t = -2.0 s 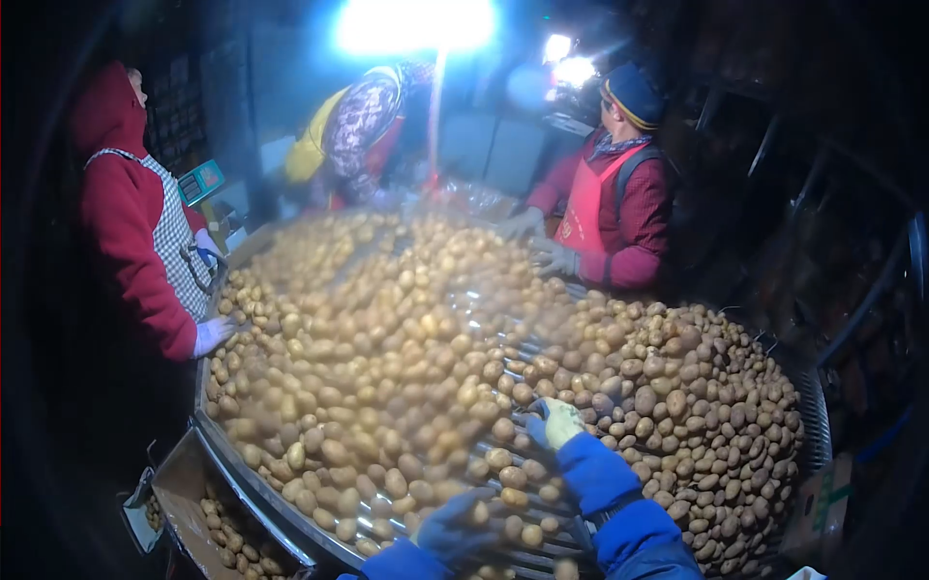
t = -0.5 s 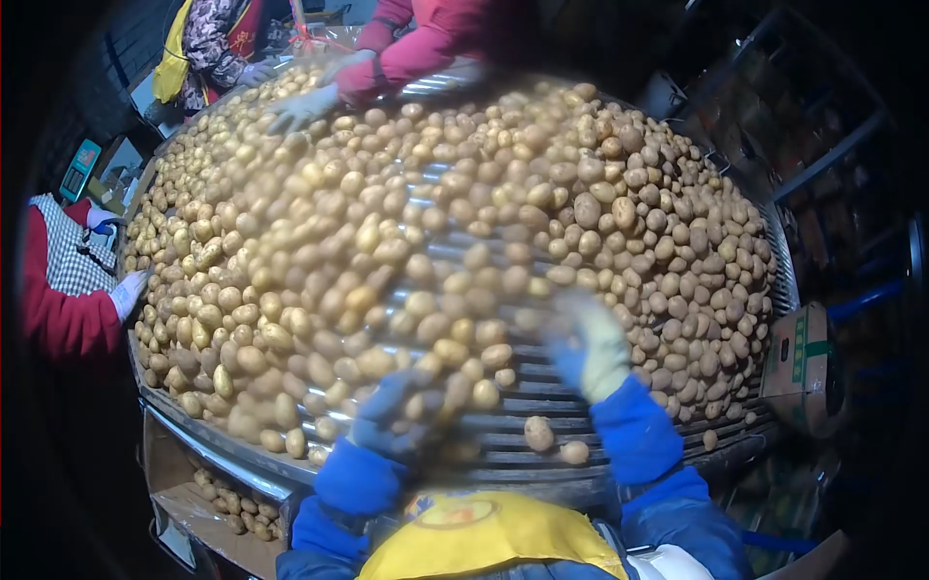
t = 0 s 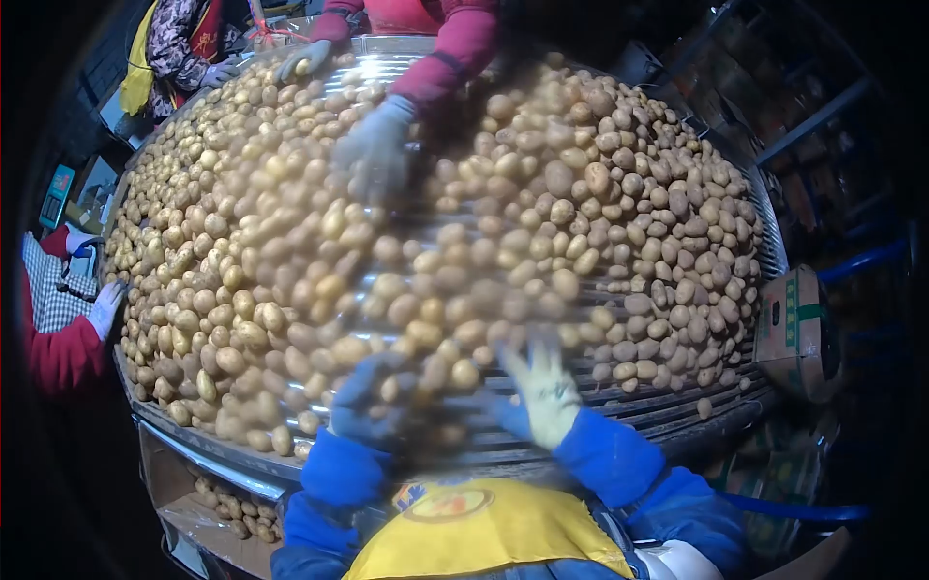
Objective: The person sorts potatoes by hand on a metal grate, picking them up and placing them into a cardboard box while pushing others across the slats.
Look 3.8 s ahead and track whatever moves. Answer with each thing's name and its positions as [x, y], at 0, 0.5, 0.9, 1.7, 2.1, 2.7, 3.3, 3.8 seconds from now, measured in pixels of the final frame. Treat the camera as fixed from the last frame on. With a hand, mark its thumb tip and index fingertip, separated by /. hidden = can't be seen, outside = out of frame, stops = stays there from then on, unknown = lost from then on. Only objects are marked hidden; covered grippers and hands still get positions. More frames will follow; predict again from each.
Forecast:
left hand: [409, 384]/[404, 367] [385, 373]/[390, 360] [399, 387]/[399, 359] [378, 346]/[421, 343] [371, 352]/[400, 343] [369, 348]/[402, 337] [358, 347]/[401, 345] [355, 349]/[394, 343]
right hand: [486, 390]/[502, 340] [529, 268]/[552, 254] [532, 251]/[540, 248] [478, 317]/[478, 287] [471, 405]/[454, 370] [413, 395]/[405, 342] [590, 306]/[612, 287] [578, 326]/[586, 304]

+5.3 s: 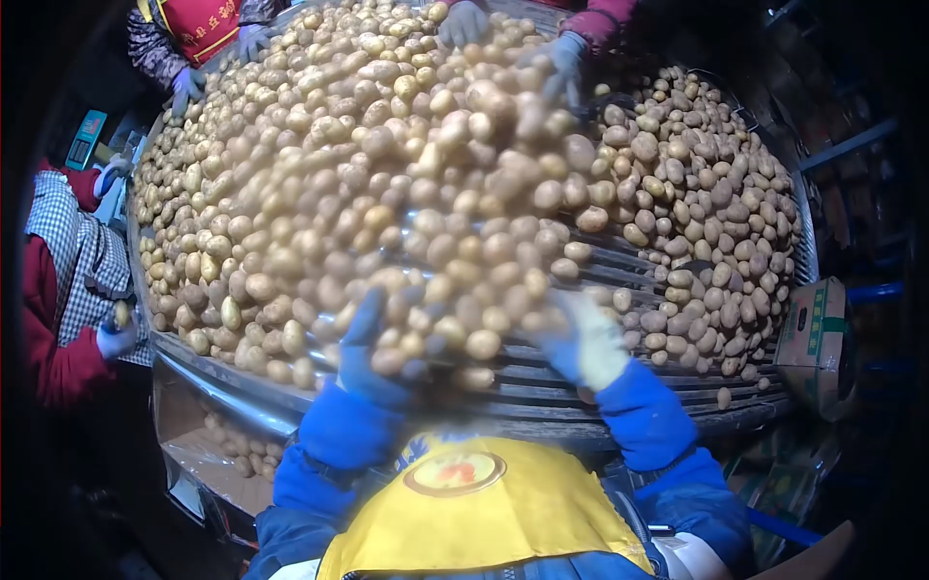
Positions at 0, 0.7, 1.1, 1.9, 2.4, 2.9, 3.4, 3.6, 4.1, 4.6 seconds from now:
handful of small potatoes: [399, 351] [392, 344] [375, 348] [359, 331] [370, 384] [290, 446] [247, 422] [218, 462] [168, 478] hidden
left hand: [369, 290]/[418, 288] [361, 289]/[410, 285] [335, 302]/[376, 289] [319, 290]/[366, 284] [335, 343]/[387, 333] [259, 430]/[287, 388] [209, 415]/[228, 393] [194, 467]/[199, 445] [169, 493]/[177, 479] [257, 346]/[297, 325]
right hand: [546, 325]/[552, 295] [525, 252]/[527, 223] [510, 287]/[501, 270] [367, 264]/[360, 212] [366, 261]/[355, 212] [210, 337]/[215, 304] [355, 327]/[346, 302] [326, 338]/[326, 325] [350, 315]/[351, 297] [337, 323]/[325, 288]

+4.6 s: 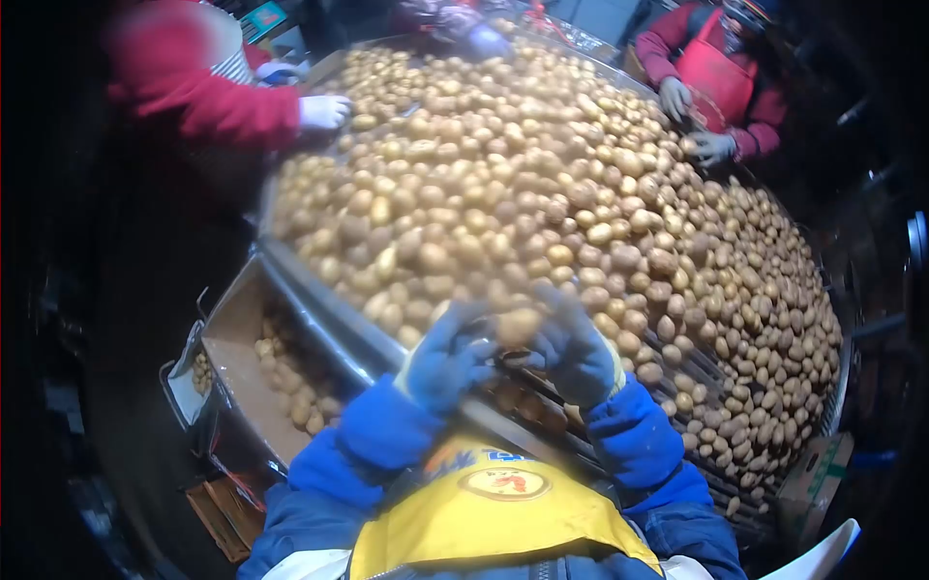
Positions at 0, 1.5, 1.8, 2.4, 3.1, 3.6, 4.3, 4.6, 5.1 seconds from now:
round tan potato: [515, 326] [515, 347] [504, 350] [513, 347] [515, 347] [506, 347] [570, 397] [582, 391] [562, 391]
left hand: [453, 306]/[488, 306] [511, 305]/[532, 319] [500, 308]/[527, 319] [515, 305]/[542, 317] [514, 303]/[534, 318] [499, 303]/[517, 313] [585, 355]/[597, 376] [595, 348]/[602, 352] [568, 329]/[594, 344]
right hand: [554, 320]/[535, 288] [650, 264]/[673, 240] [606, 312]/[621, 274] [592, 382]/[618, 339] [686, 299]/[701, 284] [623, 405]/[650, 367] [675, 373]/[679, 344] [653, 355]/[655, 333] [643, 361]/[653, 334]

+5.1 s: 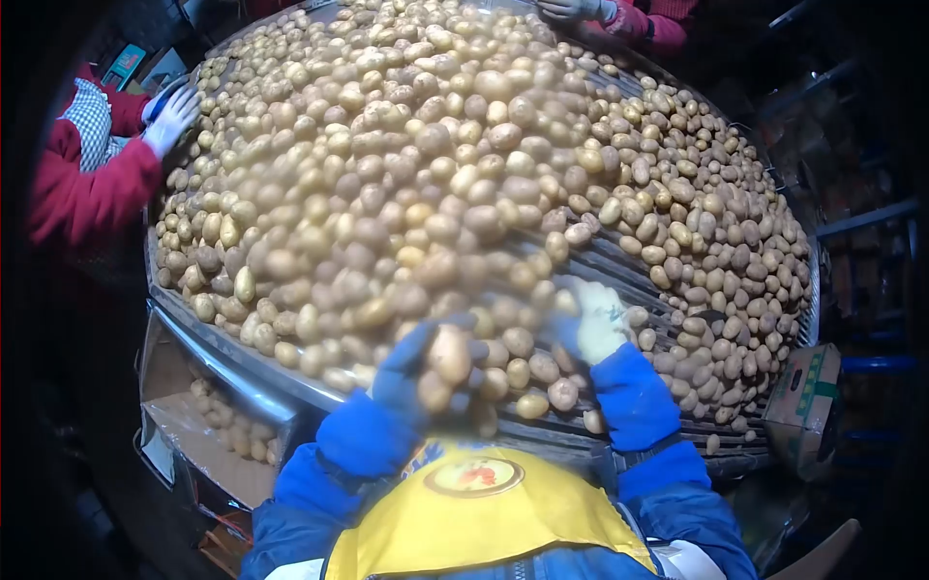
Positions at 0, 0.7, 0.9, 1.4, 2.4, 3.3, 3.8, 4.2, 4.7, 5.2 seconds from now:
round tan potato: [434, 390] [431, 379] [435, 381] [425, 386] [404, 398] [414, 413] [290, 489] [299, 468] [350, 382] hidden
large pinkish oval potato: [450, 352] [445, 341] [456, 344] [449, 349] [429, 360] [422, 380] [272, 461] [277, 439] [325, 357] [331, 334]
pale yellow potato: hidden [485, 329] [489, 324] [485, 325] [457, 337] hidden hidden hidden hidden hidden
elongated tan potato: hidden hidden hidden hidden hidden [396, 350] [244, 434] [249, 418] [296, 334] [305, 308]
left hand: [419, 318]/[470, 321] [424, 336]/[452, 312] [414, 321]/[448, 310] [408, 321]/[462, 317] [397, 330]/[448, 325] [375, 360]/[426, 352] [239, 451]/[251, 419] [235, 413]/[250, 398] [273, 343]/[315, 326] [273, 321]/[314, 296]
right hand: [554, 318]/[563, 281] [472, 347]/[482, 302] [475, 346]/[488, 297] [477, 329]/[482, 308] [438, 284]/[414, 251] [394, 369]/[388, 313] [355, 386]/[337, 354] [294, 448]/[276, 425] [326, 417]/[298, 360] [353, 353]/[323, 321]

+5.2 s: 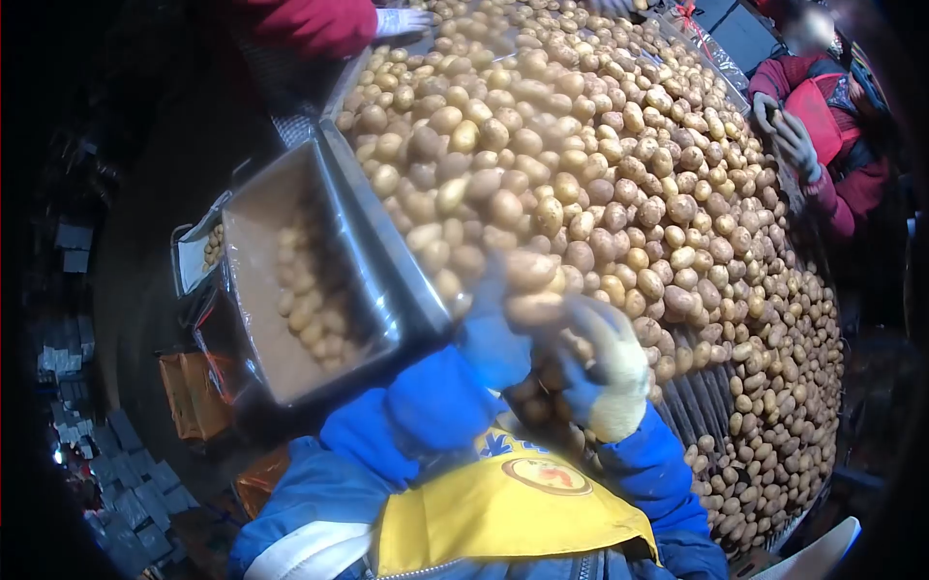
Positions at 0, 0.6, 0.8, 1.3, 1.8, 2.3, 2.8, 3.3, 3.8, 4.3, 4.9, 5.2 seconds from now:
large pinkish oval potato: [537, 309] [534, 321] [525, 327] [613, 396] hidden hidden hidden hidden hidden hidden hidden hidden
elongated tan potato: [528, 270] [540, 284] [517, 289] hidden hidden hidden hidden hidden hidden hidden hidden hidden
left hand: [489, 258]/[540, 265] [496, 274]/[545, 280] [478, 280]/[529, 284] [232, 316]/[268, 290] [372, 310]/[386, 284] [542, 349]/[542, 324] [343, 295]/[359, 269] [280, 384]/[303, 368] [279, 511]/[265, 508] [276, 385]/[277, 372] [546, 356]/[560, 304] [537, 297]/[541, 245]
right hand: [566, 344]/[572, 303] [533, 347]/[556, 301] [522, 356]/[540, 305] [622, 362]/[603, 338] [548, 370]/[550, 355] [531, 381]/[535, 341] [583, 337]/[582, 308] [485, 394]/[480, 350] [490, 383]/[481, 347] [519, 409]/[516, 376] [576, 369]/[578, 312] [565, 319]/[573, 264]

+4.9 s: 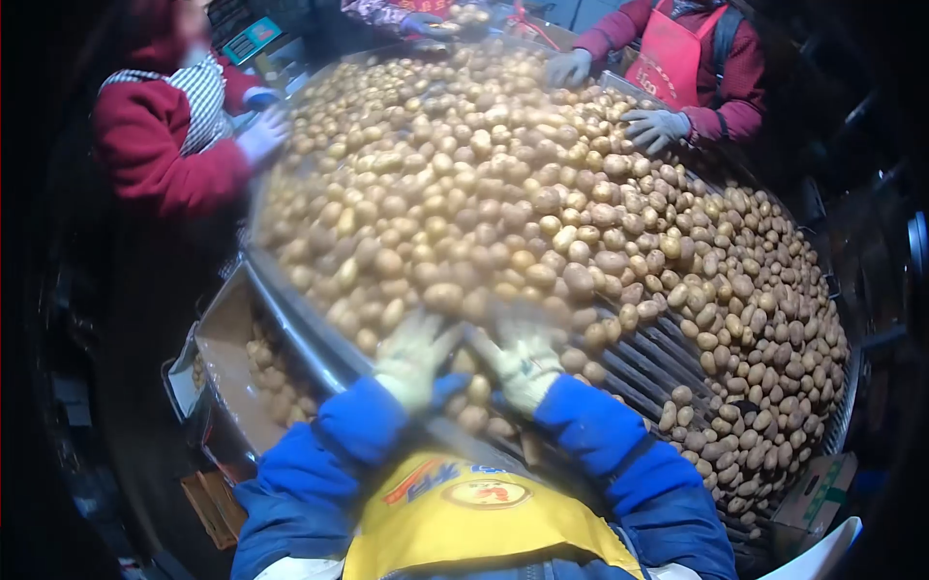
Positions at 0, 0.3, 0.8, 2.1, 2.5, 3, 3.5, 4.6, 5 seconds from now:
small yellowish potato: hidden hidden hidden hidden [500, 331] [498, 347] [502, 352] [506, 351] [514, 342]
left hand: [461, 372]/[455, 326] [434, 327]/[424, 285] [473, 355]/[470, 321] [506, 293]/[528, 294] [500, 284]/[521, 310] [487, 304]/[493, 350] [497, 305]/[509, 336] [495, 311]/[512, 341] [510, 299]/[541, 311]
right hand: [492, 374]/[467, 326] [461, 336]/[446, 289] [582, 264]/[608, 235] [571, 291]/[574, 268] [529, 292]/[539, 262] [642, 253]/[660, 235] [563, 336]/[570, 308] [584, 291]/[586, 275] [566, 302]/[569, 282]

